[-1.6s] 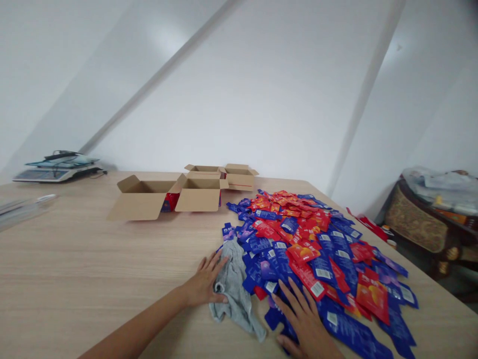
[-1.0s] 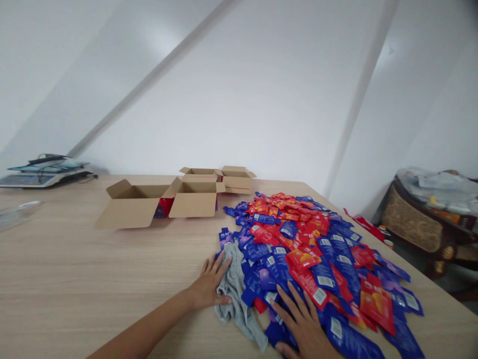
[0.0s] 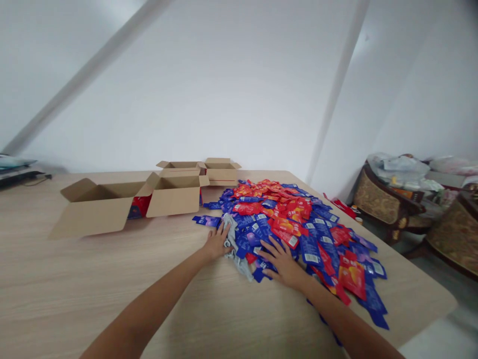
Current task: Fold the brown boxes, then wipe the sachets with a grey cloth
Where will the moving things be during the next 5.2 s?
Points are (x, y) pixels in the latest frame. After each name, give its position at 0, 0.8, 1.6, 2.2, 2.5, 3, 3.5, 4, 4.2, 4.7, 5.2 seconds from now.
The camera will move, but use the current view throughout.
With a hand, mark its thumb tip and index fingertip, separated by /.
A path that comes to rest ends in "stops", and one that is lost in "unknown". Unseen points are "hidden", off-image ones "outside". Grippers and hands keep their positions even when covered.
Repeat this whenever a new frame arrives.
grey cloth: (234, 244) (222, 275) (99, 262) (103, 261) (103, 261) (127, 261) (151, 272) (156, 270) (166, 269) (202, 298) (205, 286)
blue sachet: (207, 220) (206, 221) (206, 221) (206, 221) (206, 221) (206, 221) (206, 221) (199, 222) (192, 229) (199, 267) (193, 266)
left hand: (231, 249)/(230, 225) (216, 294)/(214, 269) (146, 248)/(150, 234) (206, 241)/(210, 231) (158, 252)/(162, 238) (149, 272)/(148, 260) (172, 291)/(173, 272) (173, 294)/(176, 273) (182, 300)/(185, 277) (196, 267)/(201, 266) (195, 267)/(194, 266)
right hand: (265, 272)/(257, 253) (311, 299)/(299, 280) (255, 276)/(247, 261) (233, 269)/(227, 259) (228, 268)/(221, 257) (199, 238)/(204, 225) (197, 245)/(198, 237) (202, 232)/(203, 224) (200, 235)/(199, 232) (206, 274)/(203, 279) (216, 277)/(216, 272)

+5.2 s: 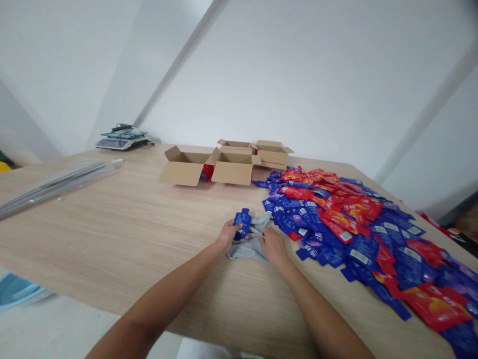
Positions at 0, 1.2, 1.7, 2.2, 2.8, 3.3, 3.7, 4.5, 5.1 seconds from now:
grey cloth: (251, 241) (259, 228) (258, 263) (264, 242) (250, 236) (269, 251) (290, 266) (290, 266) (283, 267)
blue sachet: (242, 224) (245, 243) (240, 223) (246, 241) (235, 237) (234, 227) (206, 217) (196, 216) (196, 216)
blue sachet: hidden hidden hidden hidden hidden hidden hidden (294, 213) (246, 232)
left hand: (245, 224)/(245, 223) (248, 241)/(252, 233) (242, 231)/(246, 220) (249, 250)/(248, 235) (241, 218)/(246, 228) (238, 227)/(237, 223) (220, 226)/(217, 215) (253, 234)/(252, 214) (243, 237)/(246, 231)
right hand: (261, 238)/(261, 235) (249, 231)/(246, 217) (261, 254)/(255, 240) (251, 247)/(249, 235) (239, 245)/(237, 229) (276, 266)/(257, 260) (287, 232)/(284, 217) (301, 211)/(293, 205) (274, 271)/(257, 257)

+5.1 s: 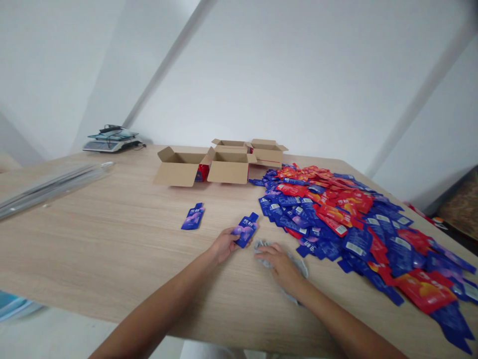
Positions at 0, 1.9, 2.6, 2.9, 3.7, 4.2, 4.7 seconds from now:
grey cloth: (282, 263) hidden (245, 253) (262, 242) (282, 242) (273, 255) (266, 272)
blue sachet: (245, 230) (247, 232) (241, 235) (229, 229) (196, 204) (194, 210) (194, 210)
blue sachet: hidden hidden hidden hidden hidden (268, 206) (249, 217)
left hand: (242, 236)/(245, 230) (235, 251)/(236, 223) (239, 230)/(240, 232) (225, 226)/(226, 227) (194, 212)/(194, 204) (244, 230)/(244, 218) (242, 226)/(244, 213)

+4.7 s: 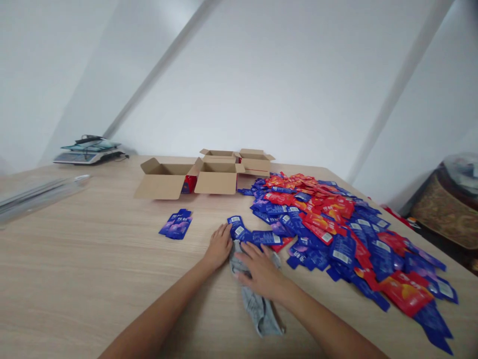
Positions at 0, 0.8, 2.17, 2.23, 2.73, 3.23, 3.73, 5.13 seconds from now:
grey cloth: (257, 287) (274, 255) (252, 279) (256, 289) (260, 260) (253, 264) (260, 258) (251, 251)
blue sachet: (238, 228) (238, 233) (241, 256) (242, 251) (241, 258) (238, 262) (191, 220) (191, 220)
blue sachet: (263, 237) (256, 223) (256, 223) (256, 223) (256, 223) (256, 223) (256, 223) (246, 234)
left hand: (231, 239)/(233, 225) (236, 243)/(237, 229) (242, 254)/(247, 253) (238, 250)/(242, 249) (238, 235)/(249, 249) (244, 248)/(248, 250) (203, 220)/(196, 216) (243, 256)/(247, 248)
right hand: (239, 274)/(235, 255) (271, 251)/(260, 240) (250, 284)/(231, 269) (253, 291)/(231, 284) (257, 257)/(249, 241) (241, 254)/(236, 250) (253, 242)/(254, 229) (248, 241)/(242, 233)

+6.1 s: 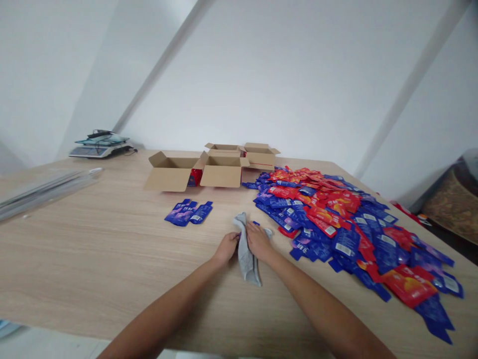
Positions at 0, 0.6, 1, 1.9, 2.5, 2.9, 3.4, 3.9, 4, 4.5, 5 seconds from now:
grey cloth: (249, 248) (258, 245) (258, 245) (244, 249) (247, 245) (255, 229) (261, 234) (261, 233) (256, 228) (239, 253) (259, 230)
blue sachet: (252, 227) (209, 213) (200, 212) stops
blue sachet: hidden (280, 209) (258, 219) (243, 233) (233, 243) (234, 236) (205, 211) stops
blue sachet: hidden hidden hidden hidden hidden hidden (269, 205) (231, 218) (229, 230) (240, 233) (242, 244)
left hand: (241, 238)/(246, 239) (212, 226)/(214, 217) (240, 222)/(244, 219) unknown
right hand: (250, 237)/(244, 226) (275, 221)/(273, 214) (265, 205)/(260, 209) (234, 247)/(231, 236) (245, 239)/(238, 230) (251, 229)/(248, 223) (268, 211)/(267, 209) (249, 210)/(246, 211) (248, 231)/(247, 220) (232, 252)/(226, 239) (256, 223)/(250, 216)

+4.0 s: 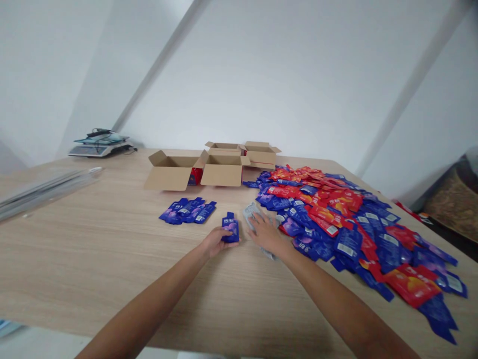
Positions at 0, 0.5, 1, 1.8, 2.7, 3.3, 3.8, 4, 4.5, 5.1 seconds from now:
grey cloth: (258, 226) (240, 251) (260, 228) (261, 231) (260, 234) (249, 244) (239, 263) (241, 251) (267, 232) (267, 232)
blue sachet: (230, 228) (242, 232) (243, 243) (195, 207) stops
blue sachet: hidden hidden hidden (273, 205) (234, 234) (235, 243) (244, 236) (248, 230) (204, 206) (211, 203)
left hand: (236, 232)/(237, 228) (234, 252)/(241, 239) (229, 257)/(238, 248) (203, 213)/(199, 207) (235, 244)/(239, 240) (236, 249)/(241, 245) (232, 260)/(237, 256) (232, 253)/(238, 252) (206, 214)/(201, 205) (233, 240)/(233, 236)
right hand: (250, 229)/(248, 219) (233, 251)/(227, 237) (257, 222)/(251, 214) (273, 211)/(271, 203) (252, 222)/(250, 216) (245, 240)/(238, 229) (239, 247)/(230, 236) (242, 246)/(232, 233) (283, 225)/(286, 216) (288, 200)/(295, 201)

